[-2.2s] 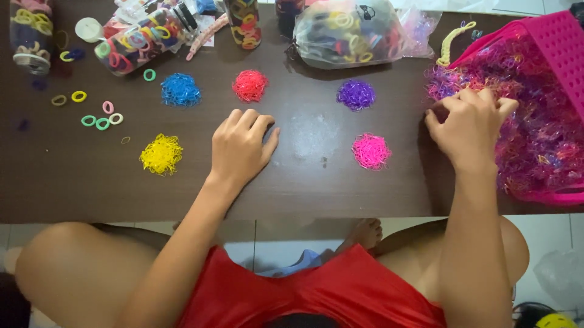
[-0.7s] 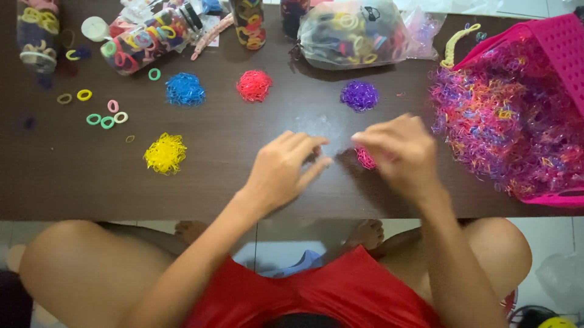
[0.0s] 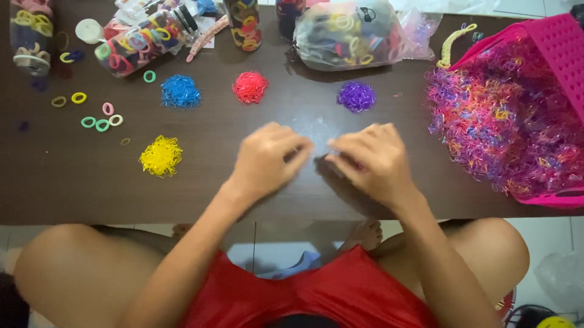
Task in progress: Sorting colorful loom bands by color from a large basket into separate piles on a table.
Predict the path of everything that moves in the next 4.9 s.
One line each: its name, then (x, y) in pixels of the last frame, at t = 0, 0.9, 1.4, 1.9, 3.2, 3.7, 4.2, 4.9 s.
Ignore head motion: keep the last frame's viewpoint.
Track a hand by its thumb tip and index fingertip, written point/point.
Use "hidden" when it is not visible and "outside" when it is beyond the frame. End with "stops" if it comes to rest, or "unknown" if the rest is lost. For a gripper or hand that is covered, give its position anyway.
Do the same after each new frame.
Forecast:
red loom band: (311, 146) (251, 83) hidden hidden hidden hidden hidden hidden
purple loom band: hidden hidden hidden hidden hidden (435, 119) (381, 92) hidden
left hand: (305, 142)/(302, 146) (248, 88)/(247, 78) (262, 94)/(262, 83) (301, 127)/(298, 124) stops
right hand: (335, 147)/(334, 145) (424, 89)/(430, 89) (465, 105)/(459, 103) (474, 135)/(474, 131) (435, 123)/(432, 113) (439, 122)/(439, 117) (386, 101)/(384, 92) (462, 100)/(457, 95)

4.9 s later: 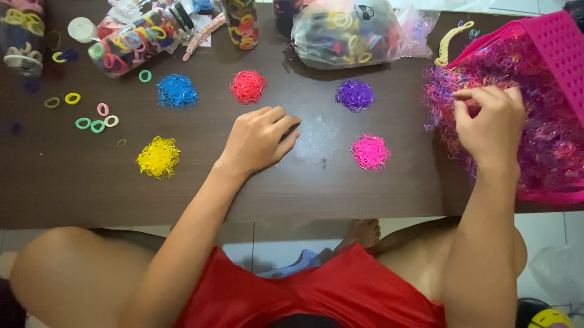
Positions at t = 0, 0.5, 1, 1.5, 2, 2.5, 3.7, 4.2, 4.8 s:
pink loom band: hidden hidden (416, 104) (381, 132) hidden hidden hidden hidden hidden
left hand: (297, 129)/(294, 125) (296, 128)/(293, 125) (295, 128)/(292, 126) (296, 130)/(293, 124) (295, 129)/(294, 123) (295, 128)/(293, 124) (287, 120)/(285, 122) (284, 119)/(284, 116) (249, 88)/(244, 89)
right hand: (458, 99)/(453, 94) (422, 96)/(433, 91) (411, 104)/(427, 103) (392, 130)/(387, 131) (360, 164)/(364, 130) (390, 160)/(389, 127) (449, 115)/(450, 120) (451, 114)/(451, 116) (442, 107)/(443, 109)

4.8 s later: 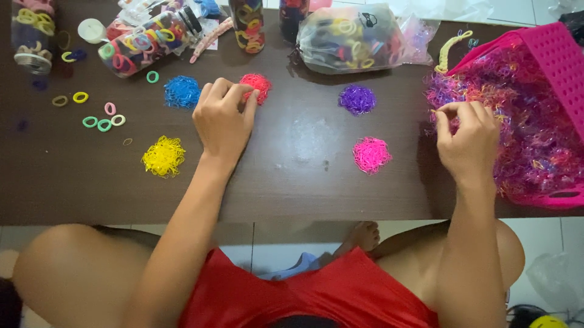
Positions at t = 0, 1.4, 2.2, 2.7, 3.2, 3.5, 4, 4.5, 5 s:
yellow loom band: (433, 111) (132, 134) (153, 144) hidden hidden hidden hidden hidden hidden
blue loom band: hidden hidden hidden hidden hidden hidden hidden (422, 104) (325, 144)
left hand: (255, 90)/(250, 90) (123, 142)/(128, 145) (148, 141)/(152, 144) (251, 126)/(252, 117) (269, 128)/(270, 121) (269, 127)/(271, 118) (272, 127)/(273, 115) (283, 131)/(283, 120) (314, 145)/(316, 141)
right hand: (442, 113)/(444, 115) (379, 134)/(379, 131) (423, 115)/(423, 113) (457, 113)/(454, 110) (434, 110)/(439, 106) (432, 110)/(443, 107) (438, 108)/(443, 107) (428, 104)/(427, 107) (342, 146)/(342, 139)

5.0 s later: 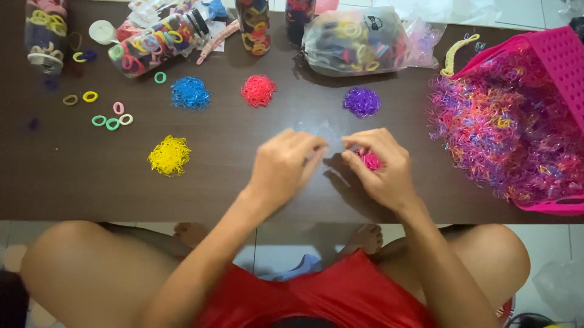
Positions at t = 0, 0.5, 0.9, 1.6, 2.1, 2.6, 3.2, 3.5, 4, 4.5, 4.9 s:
blue loom band: (328, 146) (189, 85) hidden hidden hidden hidden hidden hidden hidden hidden hidden
left hand: (318, 146)/(319, 142) (187, 85)/(186, 83) (220, 90)/(213, 76) (256, 103)/(251, 95) (258, 105)/(254, 97) (260, 105)/(255, 96) (261, 106)/(255, 98) (262, 108)/(256, 99) (267, 110)/(263, 102) (336, 151)/(337, 141) (338, 150)/(338, 146)
right hand: (345, 148)/(345, 141) (459, 103)/(455, 100) (438, 118)/(436, 115) (441, 124)/(447, 123) (439, 120)/(443, 117) (436, 127)/(443, 122) (438, 117)/(443, 117) (433, 116)/(428, 113) (411, 123)/(420, 120) (358, 145)/(355, 144) (348, 150)/(350, 143)

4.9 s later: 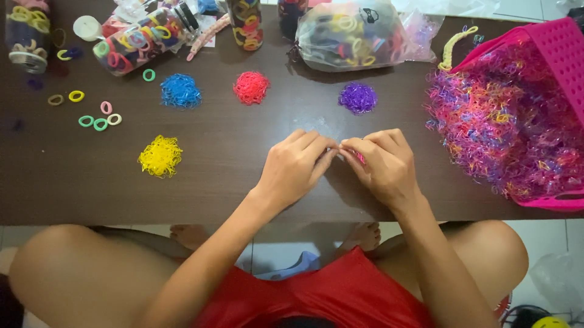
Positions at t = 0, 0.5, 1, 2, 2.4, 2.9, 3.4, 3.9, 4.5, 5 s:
blue loom band: (339, 148) (334, 149) (240, 77) hidden hidden hidden hidden hidden hidden hidden
left hand: (333, 149)/(333, 145) (328, 145)/(327, 144) (240, 81)/(240, 80) (304, 120)/(300, 121) (306, 130)/(300, 126) stops
right hand: (343, 149)/(345, 142) (341, 150)/(345, 139) (367, 132)/(370, 122) (447, 117)/(445, 114) (449, 101)/(449, 95) (458, 97)/(459, 91) (459, 131)/(460, 120) (465, 121)/(471, 106) (473, 111)/(469, 102) (441, 94)/(452, 83)

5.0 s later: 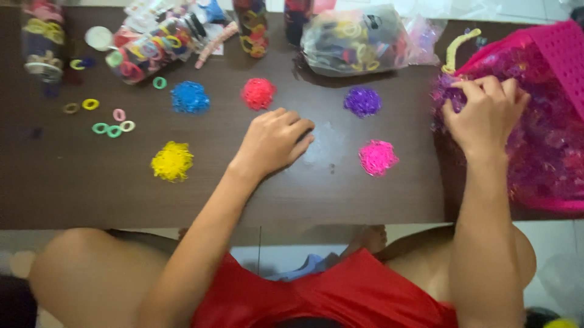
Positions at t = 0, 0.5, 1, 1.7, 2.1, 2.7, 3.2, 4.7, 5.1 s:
purple loom band: hidden hidden hidden (420, 109) (420, 109) (420, 109) (419, 113) (360, 97) hidden
left hand: (312, 137)/(308, 129) (311, 134)/(305, 129) (311, 138)/(307, 131) (312, 137)/(307, 130) (312, 137)/(307, 129) (312, 137)/(307, 129) (314, 137)/(310, 129) (354, 100)/(355, 96) (354, 104)/(354, 95)
right hand: (445, 98)/(456, 86) (450, 95)/(454, 91) (457, 96)/(454, 93) (435, 108)/(436, 101) (433, 113)/(437, 105) (424, 113)/(441, 109) (425, 116)/(422, 118) (443, 108)/(442, 97) (419, 108)/(428, 106)

